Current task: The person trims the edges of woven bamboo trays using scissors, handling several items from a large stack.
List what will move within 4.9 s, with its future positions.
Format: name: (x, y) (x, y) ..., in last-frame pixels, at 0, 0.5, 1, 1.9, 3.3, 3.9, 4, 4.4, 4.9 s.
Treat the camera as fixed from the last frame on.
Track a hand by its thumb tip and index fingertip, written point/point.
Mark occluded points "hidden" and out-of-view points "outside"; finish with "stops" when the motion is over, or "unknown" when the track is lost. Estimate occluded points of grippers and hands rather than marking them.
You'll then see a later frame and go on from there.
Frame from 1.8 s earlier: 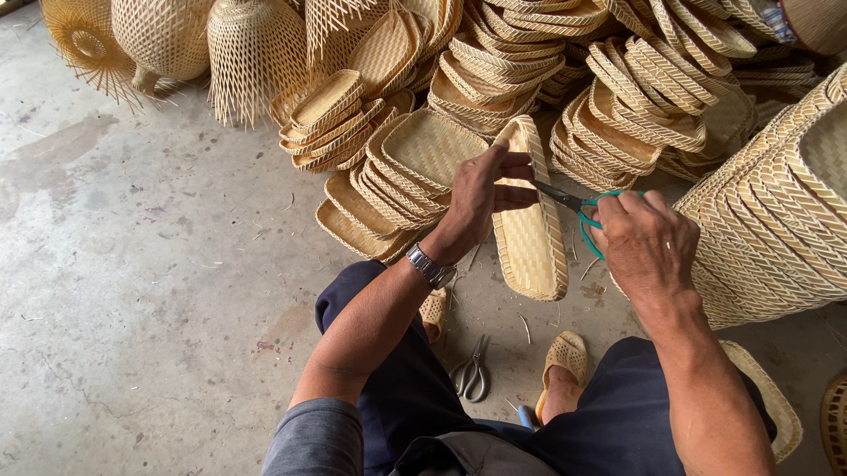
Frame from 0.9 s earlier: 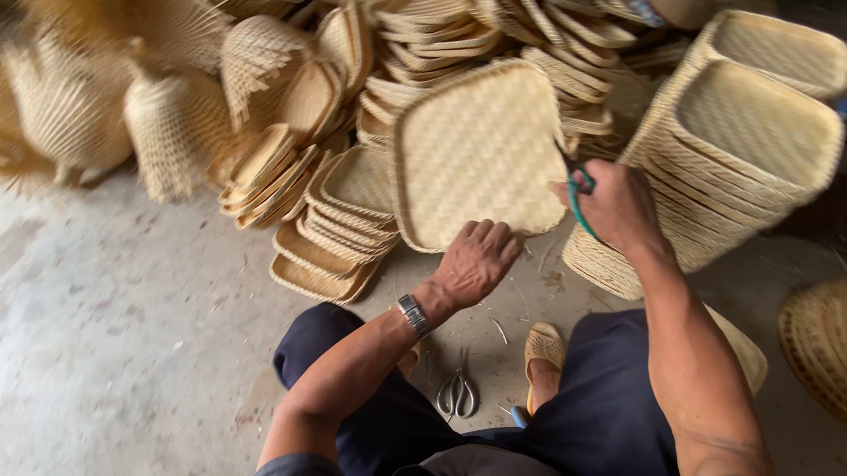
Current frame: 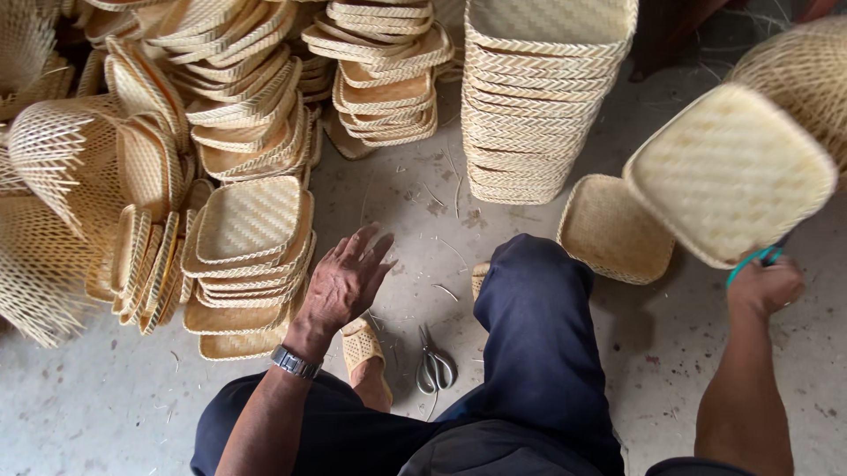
green-handled scissors: (757, 259) (688, 269) (673, 261) (665, 268) (610, 210) (401, 74) (403, 69) (401, 80) (437, 59)
woven bamboo tray: (731, 175) (649, 212) (631, 199) (617, 186) (493, 277) stops
woven bamboo tray: (249, 219) (249, 219) (249, 219) (249, 219) (268, 180) (264, 125) (287, 124) (358, 118) (341, 118)
left hand: (388, 268)/(388, 236) (395, 299)/(396, 272) (377, 308)/(378, 283) (295, 284)/(279, 259) (316, 217)/(315, 219) (347, 254)/(350, 234) (341, 251)/(323, 218) (80, 226)/(42, 207) (174, 203)/(154, 175)
right hand: (758, 247)/(754, 252) (684, 261)/(694, 278) (667, 255)/(678, 267) (660, 258)/(667, 278) (576, 185)/(588, 187) (372, 88)/(388, 102) (379, 87)/(395, 98) (405, 91)/(415, 94) (414, 65)/(426, 75)

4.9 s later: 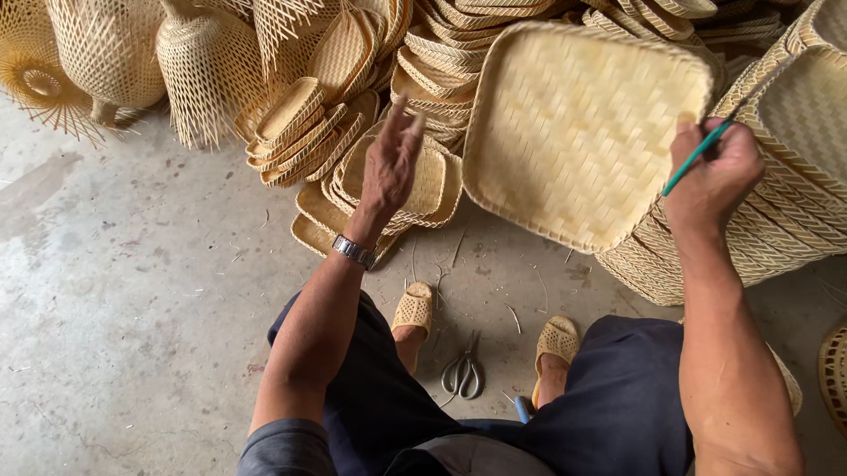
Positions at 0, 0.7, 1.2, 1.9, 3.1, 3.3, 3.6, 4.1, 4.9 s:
green-handled scissors: (715, 135) (769, 145) (763, 144) (695, 148) (584, 196) (590, 193) (661, 146) (701, 138) (599, 169)
woven bamboo tray: (585, 135) (628, 104) (611, 120) (535, 148) (530, 166) (533, 169) (548, 201) (546, 173) (509, 144)
left hand: (416, 127)/(404, 94) (455, 173)/(436, 111) (461, 192)/(483, 171) (410, 138)/(428, 140) (446, 160)/(447, 137) (458, 168)/(462, 141) (472, 175)/(484, 149) (474, 179)/(478, 158) (472, 182)/(464, 155)
right hand: (687, 128)/(690, 142) (741, 131)/(734, 138) (727, 135)/(722, 142) (665, 145)/(666, 154) (555, 206)/(572, 212) (564, 193)/(587, 195) (614, 162)/(657, 124) (643, 150)/(688, 152) (578, 193)/(617, 190)

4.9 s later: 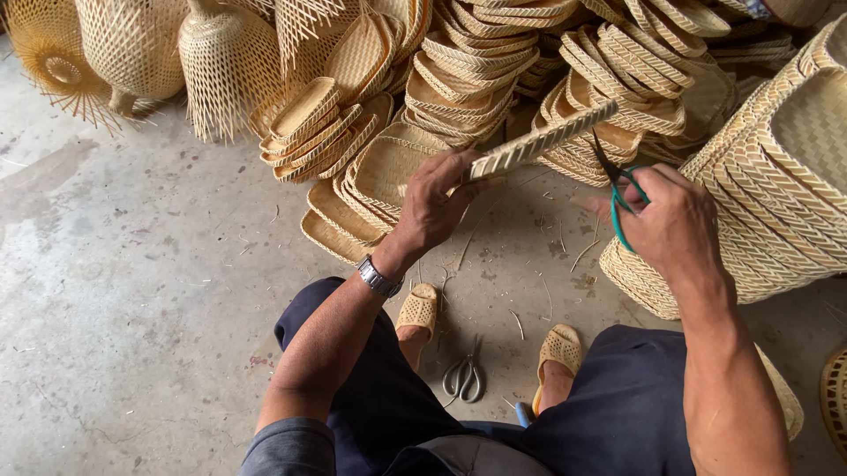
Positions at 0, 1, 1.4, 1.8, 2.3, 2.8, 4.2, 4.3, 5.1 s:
green-handled scissors: (615, 178) (563, 205) (609, 185) (643, 162) (656, 172) (705, 172) outside outside outside
woven bamboo tray: (529, 148) (515, 189) (480, 158) (522, 114) (526, 183) (508, 117) (786, 113) outside (761, 406)
woven bamboo tray: (392, 172) (392, 172) (392, 172) (392, 172) (392, 172) (392, 172) (392, 172) (392, 172) (416, 182)
left hand: (490, 184)/(483, 156) (504, 195)/(487, 170) (500, 195)/(497, 183) (536, 243)/(561, 217) (432, 132)/(422, 88) (396, 118)/(414, 115) (503, 149)/(524, 149) (507, 164)/(509, 161) (421, 196)/(395, 200)
right hand: (593, 201)/(633, 200) (543, 231)/(587, 229) (574, 197)/(599, 207) (608, 168)/(618, 190) (624, 181)/(636, 192) (675, 147)/(667, 164) outside outside outside

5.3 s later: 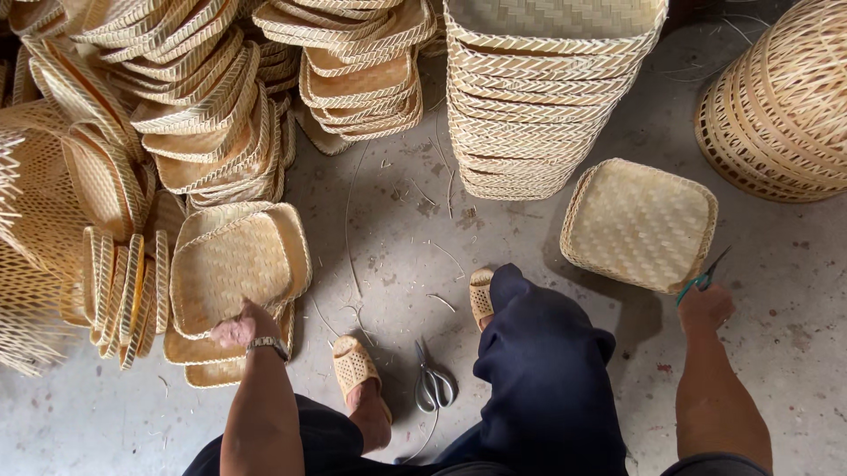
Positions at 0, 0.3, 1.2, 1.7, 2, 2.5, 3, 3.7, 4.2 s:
green-handled scissors: (701, 279) (695, 284) (602, 172) (314, 109) (336, 112) (400, 68) (421, 68) (408, 76) (412, 89)
woven bamboo tray: (642, 225) (632, 231) (521, 262) stops
woven bamboo tray: (232, 275) (231, 277) (88, 170) (36, 225) (100, 218) (129, 197) (167, 196) (151, 252) (137, 214)
left hand: (242, 289)/(213, 319) (247, 309)/(222, 322) (43, 259)/(23, 231) (44, 305)/(36, 255) outside/(8, 302) (27, 286)/(57, 245) (211, 269)/(175, 238) (242, 293)/(239, 263) (176, 282)/(188, 269)
right hand: (690, 273)/(693, 290) (684, 275)/(687, 294) (561, 159)/(581, 131) (294, 135)/(330, 139) (333, 136)/(348, 143) (370, 94)/(392, 100) (392, 104)/(409, 103) (381, 92)/(393, 97) (370, 100)/(394, 98)

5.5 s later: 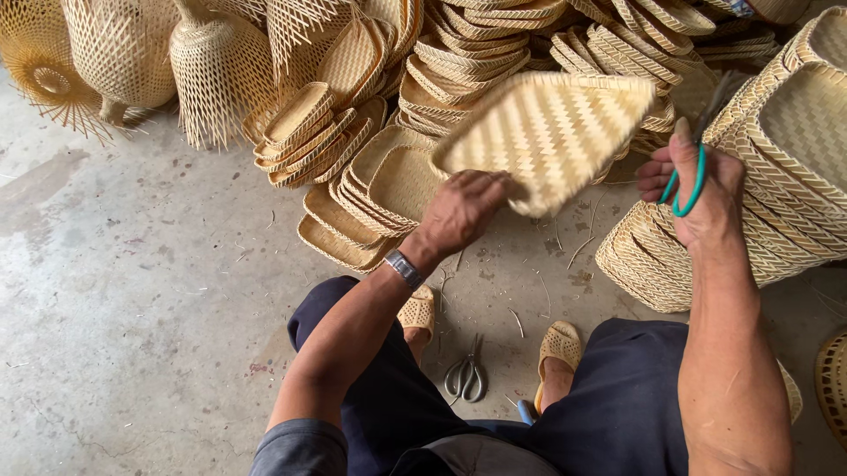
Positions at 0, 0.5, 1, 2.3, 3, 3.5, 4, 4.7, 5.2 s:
green-handled scissors: (693, 152) (673, 161) (695, 148) (740, 157) outside (782, 474) (767, 458) (727, 347) (686, 235)
woven bamboo tray: (545, 139) (561, 129) (562, 134) (583, 93) outside (762, 386) (759, 378) stops
woven bamboo tray: (410, 185) (410, 185) (410, 185) (410, 185) (410, 185) (410, 185) (410, 185) (434, 186) (539, 131)
left hand: (500, 192)/(508, 178) (541, 231)/(567, 200) (436, 134)/(458, 131) (418, 133)/(451, 134) (469, 182)/(467, 183) (464, 223)/(462, 223) (430, 235)/(425, 219) (446, 227)/(444, 227) (511, 239)/(511, 228)
right hand: (679, 134)/(659, 159) (646, 159)/(656, 178) (664, 141)/(671, 154) (726, 150)/(726, 156) outside (775, 463)/(771, 474) (779, 452)/outside (735, 351)/(746, 363) (667, 214)/(668, 214)

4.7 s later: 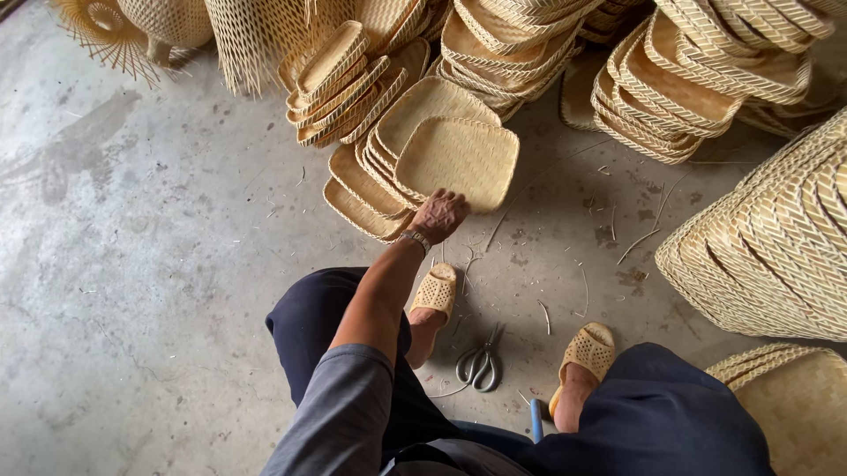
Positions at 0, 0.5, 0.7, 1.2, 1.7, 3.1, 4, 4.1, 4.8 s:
green-handled scissors: (791, 419) (758, 285) (763, 201) (778, 169) (774, 166) (761, 175) (789, 179) stops
woven bamboo tray: (457, 164) (571, 118) (604, 117) (635, 84) (618, 117) (587, 103) (608, 105) (616, 104) (608, 109)
left hand: (466, 212)/(465, 212) (518, 255)/(520, 242) (517, 286)/(535, 269) (337, 98)/(356, 60) (344, 93)/(348, 43) (555, 274)/(567, 230) (486, 172)/(480, 143) (483, 180)/(480, 147) (553, 263)/(552, 255)
right hand: (806, 410)/(818, 427) (736, 252)/(738, 250) (706, 184)/(714, 223) (770, 149)/(781, 171) (731, 164)/(745, 201) (712, 151)/(712, 202) (747, 155)/(740, 195) (752, 159)/(747, 199) (749, 154)/(740, 206)

